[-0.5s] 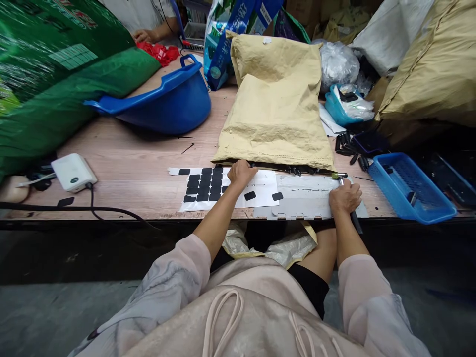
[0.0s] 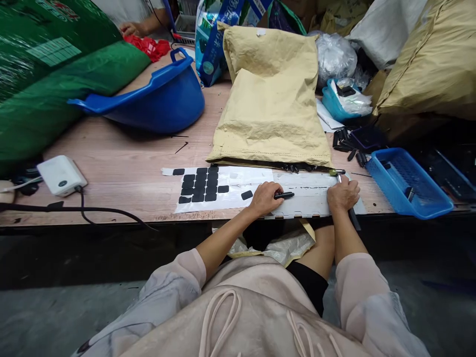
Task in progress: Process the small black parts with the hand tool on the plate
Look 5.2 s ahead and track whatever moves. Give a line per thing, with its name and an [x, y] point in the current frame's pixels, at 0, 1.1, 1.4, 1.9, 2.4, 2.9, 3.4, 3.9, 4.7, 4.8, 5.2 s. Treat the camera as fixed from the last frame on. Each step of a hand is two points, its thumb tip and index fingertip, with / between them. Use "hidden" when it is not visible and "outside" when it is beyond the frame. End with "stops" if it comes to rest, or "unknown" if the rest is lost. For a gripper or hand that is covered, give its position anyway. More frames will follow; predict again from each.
small hammer with yellow-green head: [341, 181] [293, 200] [305, 194] [298, 200] [299, 199] [296, 201] [305, 198] [316, 192] [332, 184] stops
right hand: [340, 183]/[339, 177] [298, 204]/[291, 194] [306, 199]/[301, 188] [301, 204]/[296, 195] [301, 203]/[296, 193] [299, 205]/[293, 195] [305, 204]/[300, 194] [318, 197]/[316, 186] [331, 186]/[332, 178] stops

